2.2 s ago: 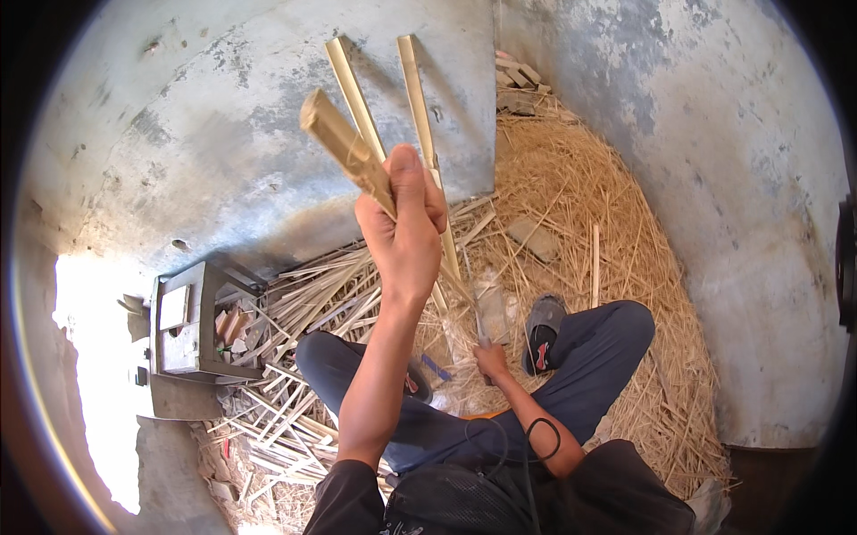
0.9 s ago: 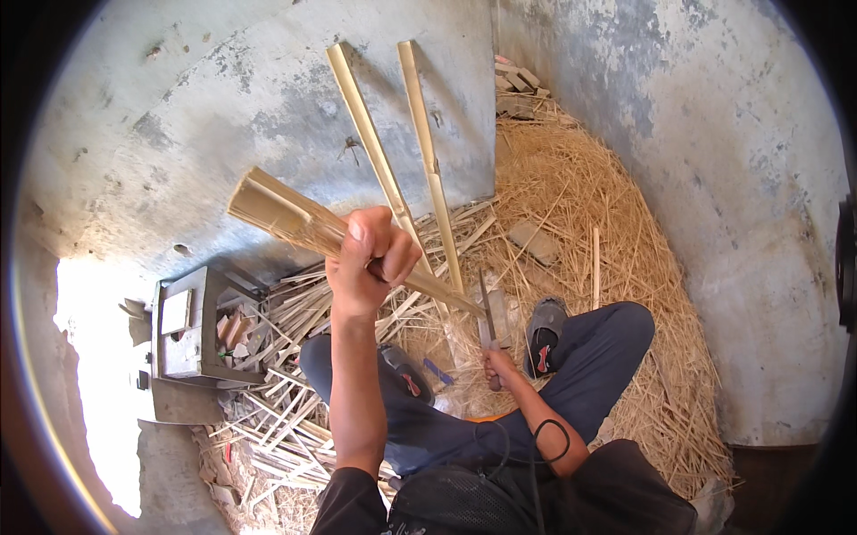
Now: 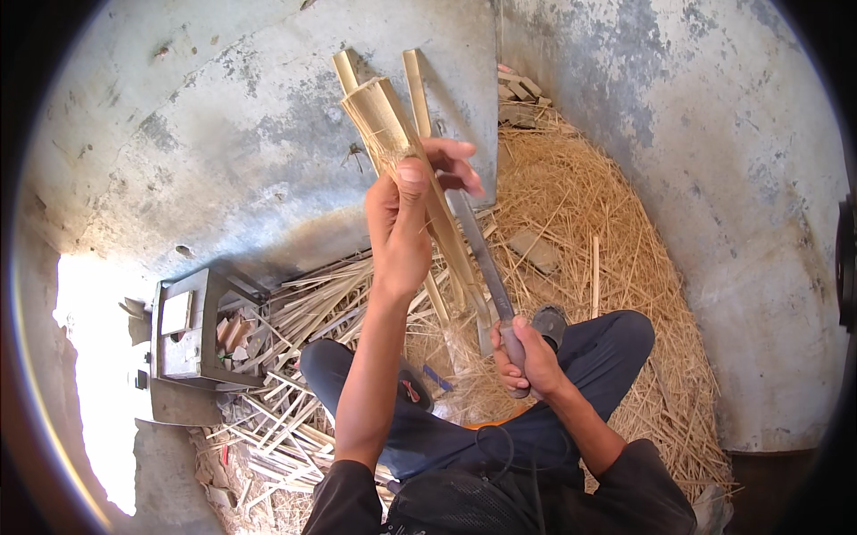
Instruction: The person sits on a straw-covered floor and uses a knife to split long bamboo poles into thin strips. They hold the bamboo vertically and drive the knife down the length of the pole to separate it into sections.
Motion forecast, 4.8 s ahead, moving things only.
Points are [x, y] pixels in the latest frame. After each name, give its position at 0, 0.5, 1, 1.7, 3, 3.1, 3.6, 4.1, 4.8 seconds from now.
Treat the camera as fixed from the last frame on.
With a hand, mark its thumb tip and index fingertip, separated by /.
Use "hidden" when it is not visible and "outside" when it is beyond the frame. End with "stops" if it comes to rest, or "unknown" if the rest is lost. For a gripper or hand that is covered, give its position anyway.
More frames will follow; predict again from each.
split bamboo slat: [431, 211] [429, 220] [423, 228] [423, 234] [369, 269] [368, 269] [366, 279] [341, 293] [290, 368]
long machete knife: [490, 274] [478, 284] [489, 293] [490, 281] [490, 335] [488, 331] [493, 340] [478, 327] [496, 327]
left hand: [408, 159]/[464, 152] [406, 190]/[441, 212] [384, 187]/[424, 213] [379, 221]/[427, 229] [276, 259]/[339, 268] [272, 263]/[336, 271] [259, 266]/[327, 279] [202, 290]/[266, 303] unknown
right hand: [518, 316]/[496, 346] [495, 321]/[483, 349] [491, 334]/[493, 348] [483, 339]/[491, 346] [488, 371]/[491, 374] [486, 364]/[490, 367] [491, 367]/[493, 370] [482, 358]/[487, 362] [489, 359]/[500, 357]

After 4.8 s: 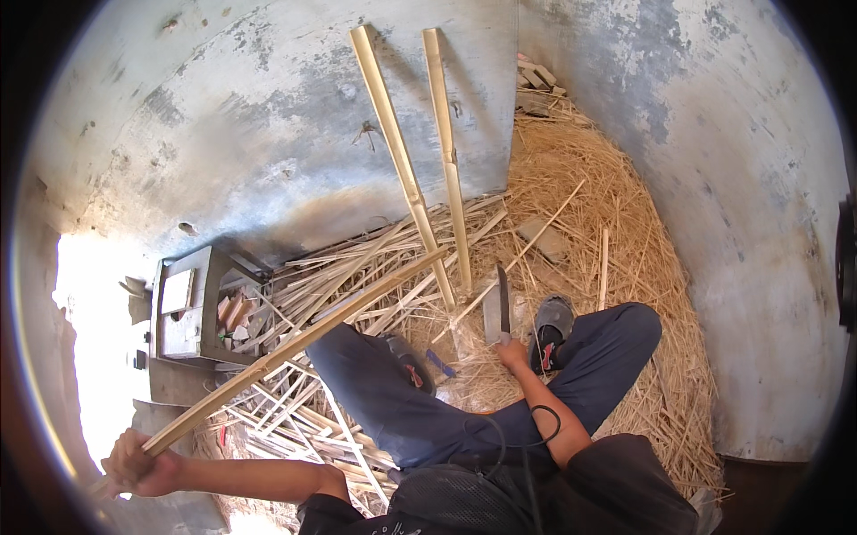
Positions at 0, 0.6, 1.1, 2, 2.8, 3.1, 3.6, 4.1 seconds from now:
split bamboo slat: [295, 348] [336, 347] [348, 346] [362, 329] [411, 269] [420, 273] [422, 284] [446, 292]
blue utility cutter: [441, 364] [441, 364] [431, 357] [441, 339] [562, 196] [594, 187] [600, 188] [607, 191]
left hand: [104, 488]/[127, 480] [160, 469]/[179, 460] [183, 486]/[200, 477] [197, 468]/[211, 457] [229, 426]/[236, 417] [227, 421]/[235, 415] [215, 417]/[228, 385] [371, 384]/[324, 349]
right hand: [495, 345]/[506, 344] [466, 384]/[456, 373] [444, 393]/[448, 380] [471, 345]/[469, 340] [567, 226]/[558, 218] [572, 192]/[573, 194] [573, 185]/[571, 188] [577, 189]/[583, 197]

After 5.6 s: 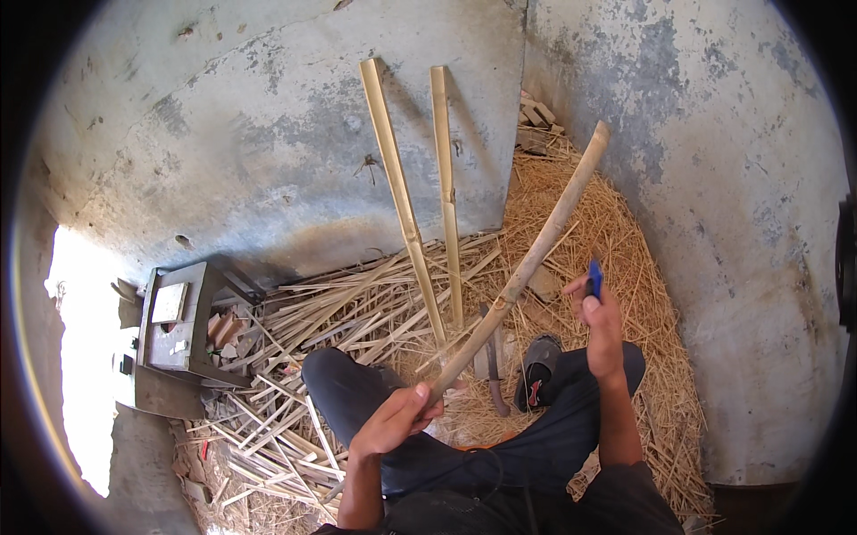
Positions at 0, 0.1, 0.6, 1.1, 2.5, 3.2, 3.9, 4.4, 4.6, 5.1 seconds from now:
split bamboo slat: [487, 325] [486, 325] [481, 335] [468, 326] [464, 358] [435, 342] [430, 338] [430, 326] [423, 326] [455, 338]
long machete knife: [493, 360] [493, 360] [493, 360] [493, 360] [493, 360] [493, 360] [490, 351] [512, 324] [527, 303] [459, 265]
blue utility cutter: [593, 282] [575, 306] [562, 300] [552, 304] [621, 239] [492, 398] [479, 415] stops
left hand: [425, 383]/[457, 386] [425, 381]/[457, 383] [449, 385]/[452, 373] [442, 383]/[441, 372] [438, 408]/[429, 396] [394, 390]/[432, 409] [385, 392]/[413, 417] [393, 382]/[402, 406] [396, 379]/[403, 396] [442, 369]/[434, 375]
right hand: [584, 301]/[572, 292] [562, 319]/[554, 309] [514, 310]/[525, 305] [538, 302]/[532, 292] [618, 249]/[611, 249] [484, 398]/[488, 394] [489, 400]/[485, 392] [506, 340]/[515, 337] [546, 322]/[550, 326] [530, 341]/[549, 333]

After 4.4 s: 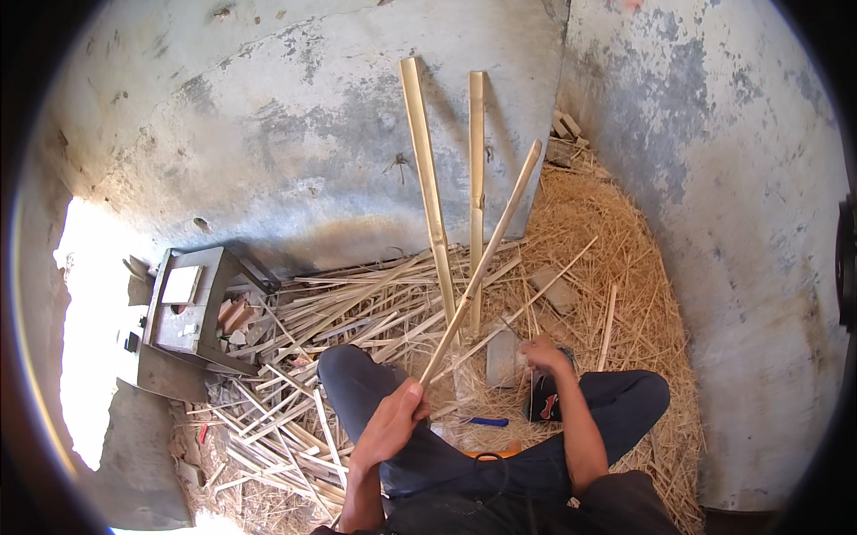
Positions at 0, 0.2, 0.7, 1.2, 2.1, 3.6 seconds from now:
split bamboo slat: [451, 332] [444, 331] [475, 344] [478, 354] [490, 359] [501, 367]
long machete knife: [534, 334] [554, 315] [501, 274] [478, 293] [497, 295] [634, 268]
left hand: [411, 385]/[418, 409] [414, 382]/[418, 399] [461, 375]/[451, 381] [469, 383]/[456, 388] [475, 389]/[467, 394] [471, 410]/[448, 380]
right hand: [518, 350]/[527, 347] [561, 334]/[565, 338] [548, 352]/[566, 345] [531, 354]/[543, 335] [551, 354]/[557, 333] [579, 292]/[573, 305]

